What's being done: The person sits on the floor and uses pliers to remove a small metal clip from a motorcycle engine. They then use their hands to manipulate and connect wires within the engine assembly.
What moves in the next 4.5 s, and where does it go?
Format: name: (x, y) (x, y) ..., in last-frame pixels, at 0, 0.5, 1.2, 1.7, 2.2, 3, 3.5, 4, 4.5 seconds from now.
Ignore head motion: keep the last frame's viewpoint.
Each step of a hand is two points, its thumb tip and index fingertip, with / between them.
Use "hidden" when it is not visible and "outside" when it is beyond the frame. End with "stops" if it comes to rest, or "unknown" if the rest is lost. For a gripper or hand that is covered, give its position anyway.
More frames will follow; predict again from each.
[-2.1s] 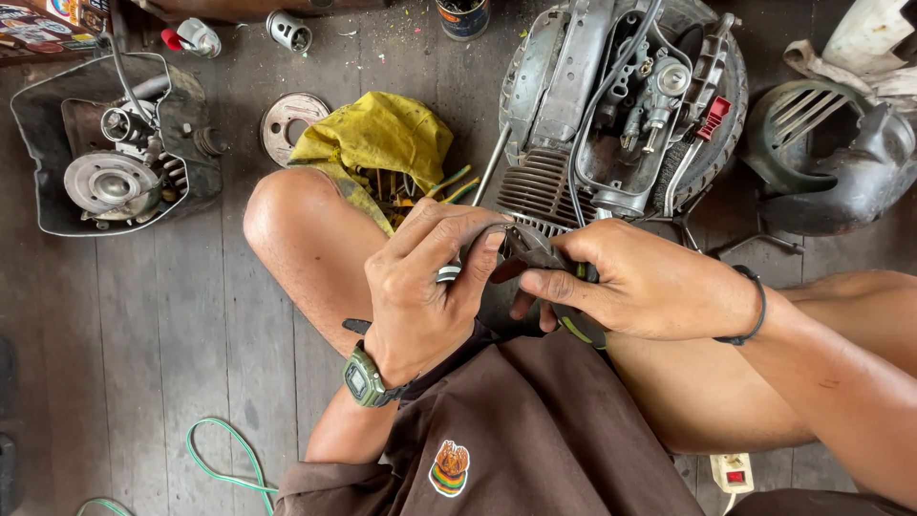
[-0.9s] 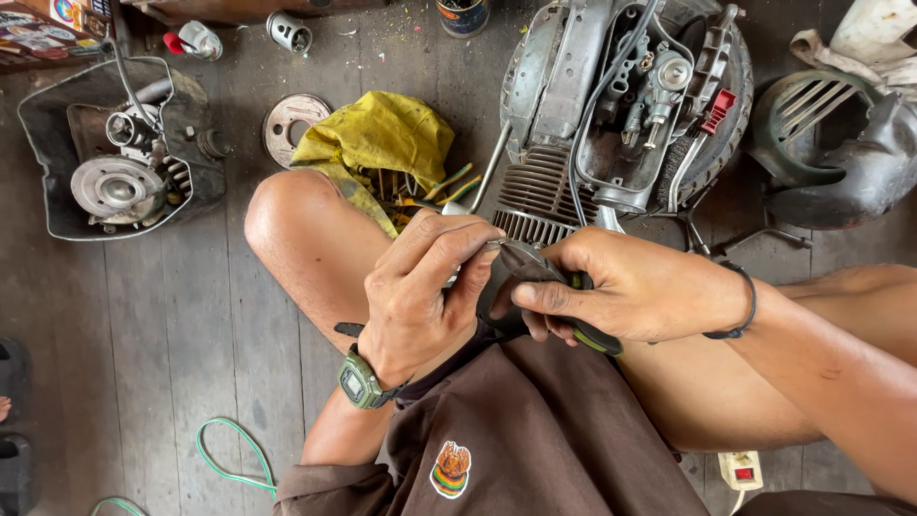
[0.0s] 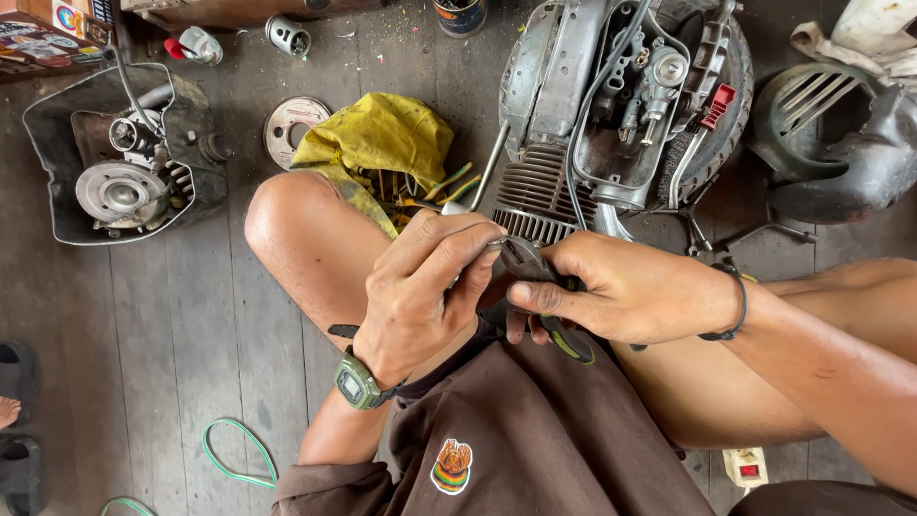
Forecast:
black and green pliers: (539, 278) (540, 281) (591, 204) (562, 187) (562, 195) hidden hidden hidden (391, 262)
yellow and green pliers: (447, 189) (447, 189) (447, 189) (447, 189) (447, 189) (447, 189) (447, 189) (449, 223) (403, 265)
small metal part with clip: (496, 242) (494, 247) (481, 223) (489, 203) (500, 197) (267, 235) (286, 271) (312, 237) (328, 230)
left hand: (493, 252)/(495, 231) (490, 253)/(494, 234) (476, 225)/(477, 222) (480, 205)/(485, 203) (496, 204)/(497, 205) (235, 235)/(264, 228) (270, 265)/(285, 267) (302, 234)/(314, 241) (317, 230)/(324, 224)
right hand: (519, 301)/(528, 340) (518, 299)/(548, 350) (545, 238)/(530, 215) (590, 199)/(533, 112) (594, 220)/(551, 147) (523, 260)/(526, 252) (477, 212)/(467, 179) (480, 241)/(478, 229) (417, 289)/(420, 286)

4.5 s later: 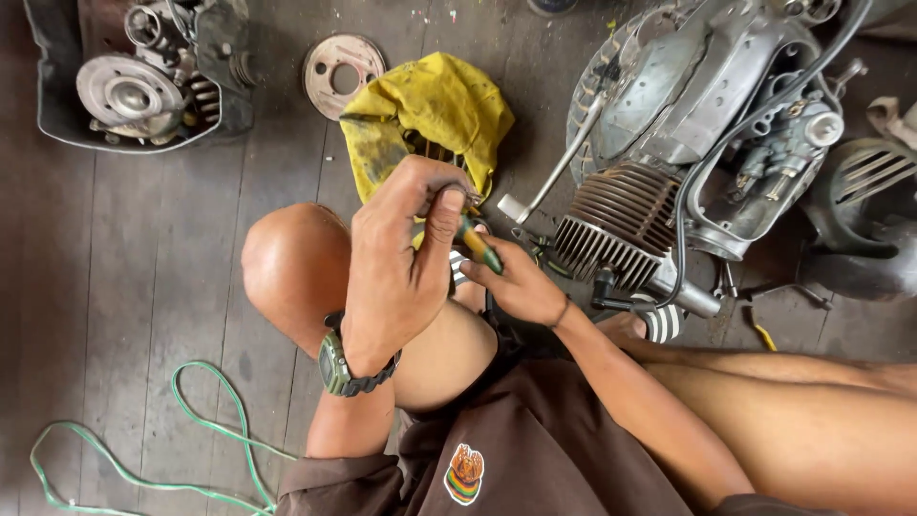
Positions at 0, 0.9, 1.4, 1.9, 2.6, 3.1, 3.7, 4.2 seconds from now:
yellow and green pliers: (477, 244) (723, 286) (709, 278) (695, 267) (686, 272) (689, 274) (697, 279) (698, 281)
small metal part with clip: (470, 201) (644, 180) (637, 175) (636, 181) (629, 180) (636, 186) (641, 193) (640, 197)
left hand: (457, 198)/(467, 192) (625, 191)/(605, 199) (625, 190)/(609, 194) (624, 201)/(621, 187) (620, 196)/(616, 188) (624, 203)/(622, 201) (626, 207)/(632, 203) (627, 213)/(631, 209)
right hand: (467, 268)/(469, 265) (684, 312)/(676, 298) (679, 304)/(673, 295) (666, 300)/(665, 299) (661, 285)/(667, 244) (661, 289)/(668, 259) (669, 290)/(675, 262) (666, 293)/(668, 276)

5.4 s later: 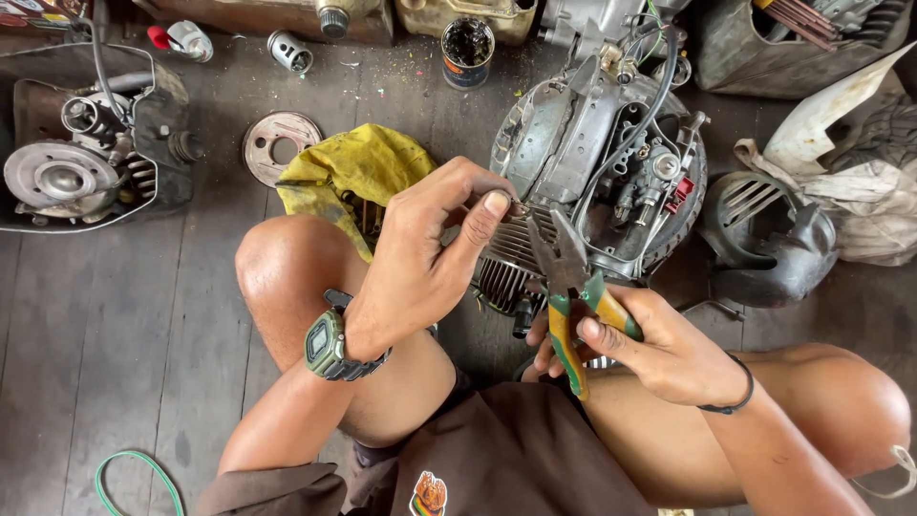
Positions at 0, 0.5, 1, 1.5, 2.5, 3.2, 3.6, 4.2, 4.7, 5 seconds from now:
yellow and green pliers: (572, 287) (578, 292) (598, 266) (599, 266) (587, 275) (600, 279) (590, 283) (606, 281) (603, 267) (608, 265)
small metal part with clip: (514, 205) (517, 211) (511, 211) (521, 217) (522, 216) (532, 229) (535, 230) (519, 223) (507, 217) (516, 239)
left hand: (502, 200)/(507, 207) (510, 211)/(523, 210) (495, 204)/(501, 216) (507, 216)/(512, 217) (508, 225)/(511, 212) (518, 236)/(521, 222) (524, 241)/(527, 223) (411, 155)/(412, 164) (494, 209)/(479, 235) (511, 227)/(484, 255)
right hand: (580, 329)/(546, 337) (583, 334)/(550, 336) (611, 293)/(607, 210) (611, 294)/(608, 213) (588, 296)/(590, 222) (599, 295)/(609, 229) (592, 302)/(597, 232) (598, 291)/(598, 235) (621, 280)/(601, 226) (629, 255)/(610, 226)

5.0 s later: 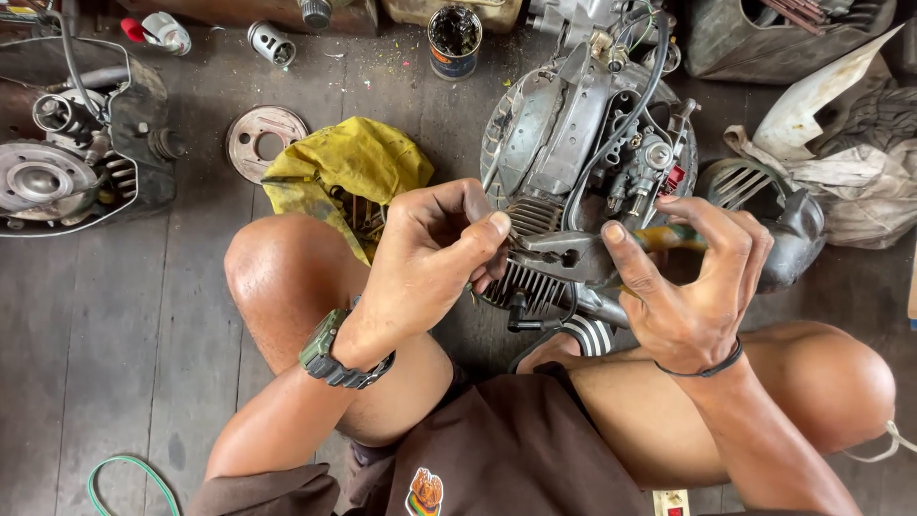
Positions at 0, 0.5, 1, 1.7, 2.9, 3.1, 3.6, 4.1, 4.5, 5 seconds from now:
yellow and green pliers: (605, 259) (603, 250) (602, 253) (605, 249) (615, 246) (616, 249) (619, 251) (619, 254) (638, 245) (601, 257)
small metal part with clip: (509, 235) (513, 237) (517, 236) (517, 230) (525, 237) (528, 237) (529, 239) (534, 242) (511, 233) (512, 236)
left hand: (503, 223)/(476, 252) (508, 227)/(485, 250) (511, 228)/(489, 248) (511, 214)/(489, 239) (517, 229)/(516, 234) (521, 235)/(522, 226) (520, 238)/(522, 230) (519, 257)/(526, 229) (506, 224)/(503, 228) (507, 230)/(499, 237)
right hand: (626, 249)/(606, 219) (626, 223)/(602, 211) (619, 241)/(602, 217) (616, 221)/(621, 210) (630, 209)/(618, 204) (635, 227)/(615, 210) (644, 243)/(622, 212) (628, 264)/(613, 215) (621, 242)/(627, 185) (609, 272)/(592, 200)

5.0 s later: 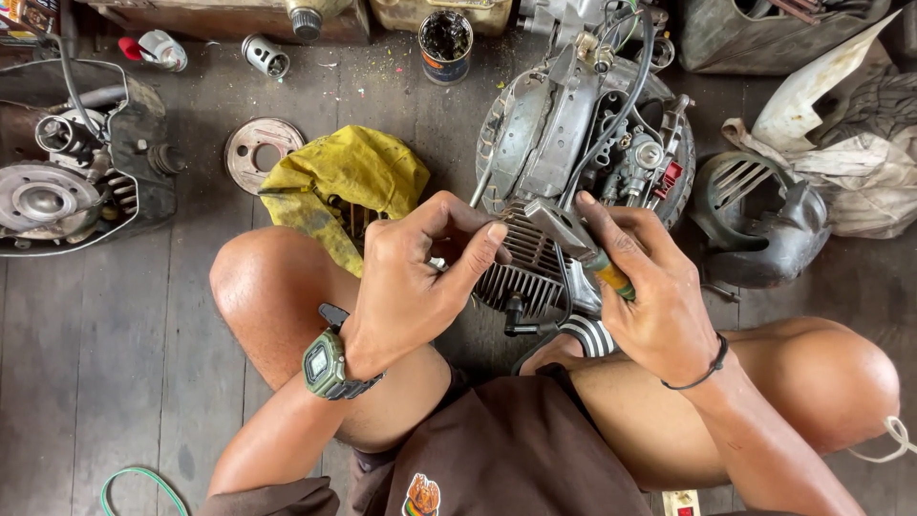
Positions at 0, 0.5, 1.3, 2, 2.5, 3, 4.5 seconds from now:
yellow and green pliers: (593, 258) (594, 258) (597, 252) (585, 248) (595, 243) (588, 241) (624, 226)
small metal part with clip: (502, 239) (510, 226) (513, 234) (507, 215) (509, 219) (502, 207) (485, 202)
left hand: (496, 234)/(488, 241) (497, 243)/(485, 240) (509, 251)/(489, 251) (504, 233)/(481, 235) (503, 239)/(502, 228) (497, 226)/(497, 231) (487, 215)/(498, 229)
right hand: (602, 272)/(583, 201) (598, 267)/(585, 206) (617, 269)/(591, 211) (587, 266)/(582, 201) (606, 261)/(588, 200) (605, 260)/(585, 193) (593, 251)/(599, 247)

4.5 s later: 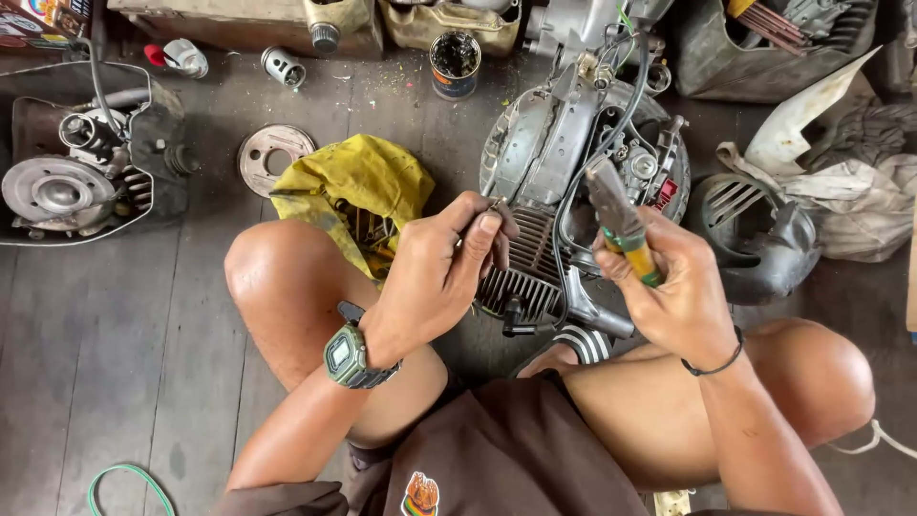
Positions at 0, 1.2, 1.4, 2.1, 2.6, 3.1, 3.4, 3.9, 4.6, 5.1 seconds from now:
yellow and green pliers: (625, 234) (586, 253) (588, 252) (572, 269) (574, 270) (587, 300) (602, 309) (610, 316) (619, 296) (638, 253)
small metal part with clip: (493, 205) (506, 201) (505, 204) (500, 200) (506, 203) (538, 211) (565, 223) (582, 230) (552, 202) (549, 228)
left hand: (495, 217)/(505, 232) (507, 222)/(507, 206) (505, 224)/(504, 213) (498, 215)/(499, 236) (504, 219)/(494, 226) (528, 224)/(540, 202) (552, 236)/(567, 218) (572, 243)/(583, 219) (552, 206)/(551, 213) (545, 233)/(557, 252)
right hand: (595, 257)/(601, 253) (603, 271)/(580, 202) (608, 268)/(586, 198) (565, 314)/(556, 289) (572, 312)/(565, 284) (584, 352)/(581, 336) (595, 363)/(598, 353) (605, 368)/(606, 357) (621, 343)/(594, 320) (617, 282)/(609, 257)

